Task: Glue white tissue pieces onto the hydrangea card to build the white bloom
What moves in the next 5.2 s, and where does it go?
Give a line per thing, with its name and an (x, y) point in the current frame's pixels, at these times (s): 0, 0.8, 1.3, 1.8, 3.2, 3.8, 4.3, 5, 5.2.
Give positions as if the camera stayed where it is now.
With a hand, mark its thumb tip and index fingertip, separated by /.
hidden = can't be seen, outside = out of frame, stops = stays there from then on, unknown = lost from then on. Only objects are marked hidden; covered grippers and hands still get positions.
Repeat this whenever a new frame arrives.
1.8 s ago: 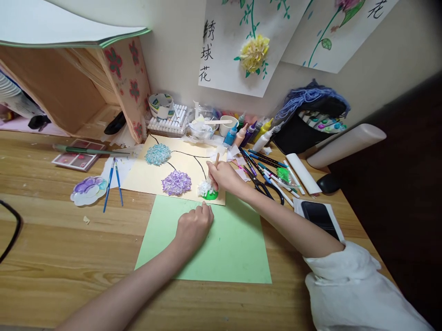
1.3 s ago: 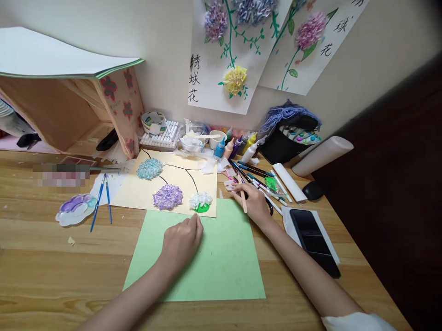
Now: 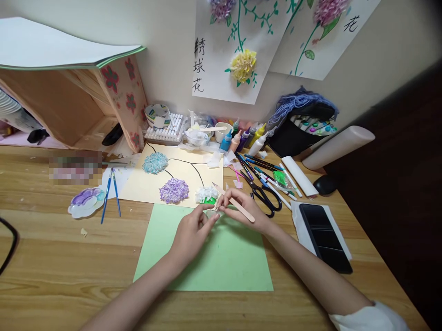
pointed wooden craft stick: (239, 207) (233, 208) (225, 199) (230, 190) (222, 186) (224, 174) (241, 174) (240, 186) (235, 205)
white tissue piece: (217, 206) (204, 201) (207, 199) (209, 196) (207, 197) hidden hidden hidden hidden
white tissue piece: hidden hidden hidden hidden (212, 162) (212, 162) (218, 162) (216, 182) (206, 198)
left hand: (216, 214)/(214, 208) (205, 200)/(203, 205) (200, 204)/(200, 210) (200, 207)/(199, 208) (197, 211)/(197, 216) (196, 211)/(198, 210) (196, 209)/(198, 207) (199, 209)/(200, 203) (198, 204)/(199, 197)
right hand: (222, 209)/(227, 207) (224, 202)/(217, 214) (217, 189)/(216, 206) (220, 179)/(219, 199) (213, 174)/(212, 195) (219, 168)/(216, 169) (227, 169)/(228, 169) (226, 183)/(230, 183) (219, 205)/(221, 205)

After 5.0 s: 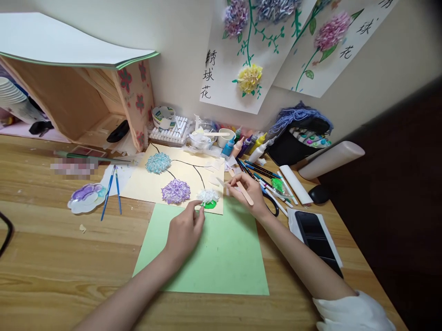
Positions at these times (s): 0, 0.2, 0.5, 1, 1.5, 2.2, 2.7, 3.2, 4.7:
pointed wooden craft stick: (242, 189) (237, 208) (232, 215) (232, 210) (237, 214) (231, 213) (217, 185) (230, 204) (234, 206)
white tissue piece: (219, 185) (208, 200) (209, 212) (210, 212) (207, 205) (206, 201) (206, 198) (207, 202) hidden
left hand: (202, 210)/(202, 204) (200, 205)/(202, 199) (205, 211)/(206, 215) (206, 212)/(206, 216) (205, 202)/(203, 205) (202, 198)/(200, 204) (199, 200)/(199, 205) (198, 199)/(199, 205) (206, 211)/(204, 203)
right hand: (229, 186)/(233, 186) (221, 207)/(224, 207) (218, 212)/(218, 213) (222, 202)/(218, 217) (230, 204)/(222, 218) (223, 206)/(219, 219) (208, 173)/(211, 193) (221, 193)/(221, 214) (222, 209)/(222, 209)

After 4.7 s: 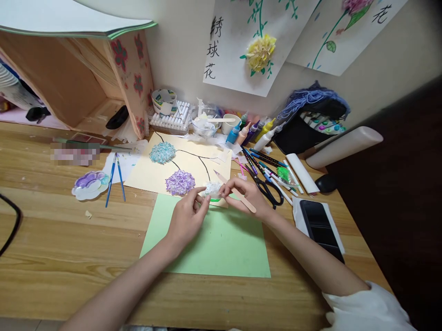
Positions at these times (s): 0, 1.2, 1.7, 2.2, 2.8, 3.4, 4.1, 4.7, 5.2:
pointed wooden craft stick: (238, 194) (229, 204) (221, 186) (218, 181) (220, 181) (229, 193) (216, 175) (239, 200) (236, 192)
white tissue piece: (211, 190) (207, 199) (206, 192) (207, 192) (207, 193) (209, 193) (208, 190) hidden hidden
left hand: (209, 198)/(208, 191) (202, 196)/(203, 203) (199, 199)/(203, 201) stops
right hand: (226, 197)/(226, 196) (218, 198)/(219, 209) (212, 175)/(221, 197) (209, 169)/(220, 192) (211, 168)/(221, 191) (219, 183)/(226, 203) (206, 165)/(219, 187) (235, 191)/(235, 209) (230, 181)/(226, 199)

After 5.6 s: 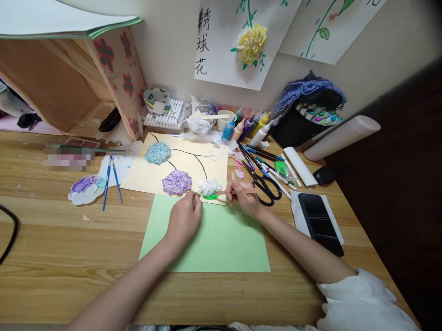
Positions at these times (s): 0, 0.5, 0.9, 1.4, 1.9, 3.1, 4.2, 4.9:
pointed wooden craft stick: (239, 191) (228, 202) (220, 180) (256, 177) (267, 188) (258, 195) (258, 209) (242, 204)
white tissue piece: hidden hidden (213, 155) (213, 155) (218, 155) (210, 150) (222, 195) (222, 192)
left hand: (197, 198)/(200, 198) (197, 198)/(200, 198) (197, 198)/(200, 197) (197, 198)/(201, 199) (214, 158)/(211, 155) (205, 147)/(206, 147) (218, 194)/(217, 195) (216, 200)/(216, 201)
right hand: (232, 180)/(229, 201) (216, 198)/(220, 207) (211, 169)/(218, 190) (244, 166)/(241, 187) (264, 178)/(254, 186) (251, 185)/(244, 194) (257, 202)/(246, 215) (236, 198)/(230, 207)

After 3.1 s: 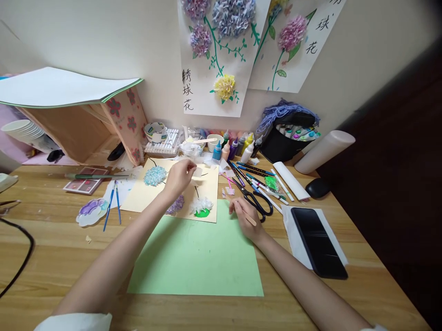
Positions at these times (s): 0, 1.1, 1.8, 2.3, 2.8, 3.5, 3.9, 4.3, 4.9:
pointed wooden craft stick: (243, 211) (242, 226) (227, 221) (219, 198) (224, 204) (221, 203) (217, 197) (221, 204) (220, 202)
white tissue piece: (198, 172) (208, 213) (207, 210) stops
left hand: (194, 169)/(196, 169) (207, 212)/(207, 214) (204, 217)/(205, 219) (206, 226)/(208, 233) (206, 225)/(206, 234) (206, 226)/(205, 235) stops
right hand: (235, 202)/(231, 211) (240, 218)/(232, 232) (221, 215)/(218, 225) (209, 188)/(212, 207) (217, 194)/(218, 211) (214, 192)/(215, 210) (208, 189)/(212, 208) (214, 194)/(216, 212) (212, 192)/(214, 211)

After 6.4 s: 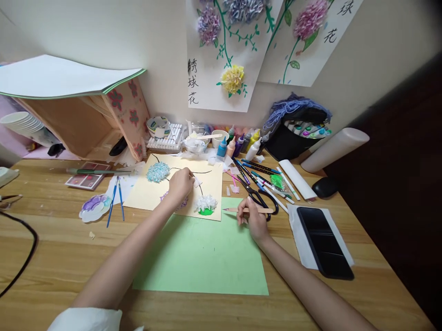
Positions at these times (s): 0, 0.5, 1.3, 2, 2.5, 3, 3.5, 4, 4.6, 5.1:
pointed wooden craft stick: (249, 211) (241, 213) (240, 217) (237, 217) (221, 190) (248, 209) (244, 217) (242, 215) (225, 193) (242, 201)
white tissue piece: (197, 182) (217, 215) (219, 212) (214, 207) (212, 204) (219, 206) stops
left hand: (191, 178)/(193, 177) (210, 212)/(211, 212) (212, 208)/(212, 208) (212, 232)/(215, 232) (212, 231)/(216, 225) (211, 232)/(216, 226) (210, 231)/(216, 224) (210, 231)/(217, 223) stops
right hand: (248, 197)/(240, 214) (230, 204)/(226, 216) (232, 209)/(229, 222) (228, 210)/(227, 223) (210, 184)/(217, 202) (241, 198)/(236, 214) (236, 208)/(233, 221) (235, 206)/(232, 219) (215, 187)/(224, 204) (232, 192)/(233, 209)

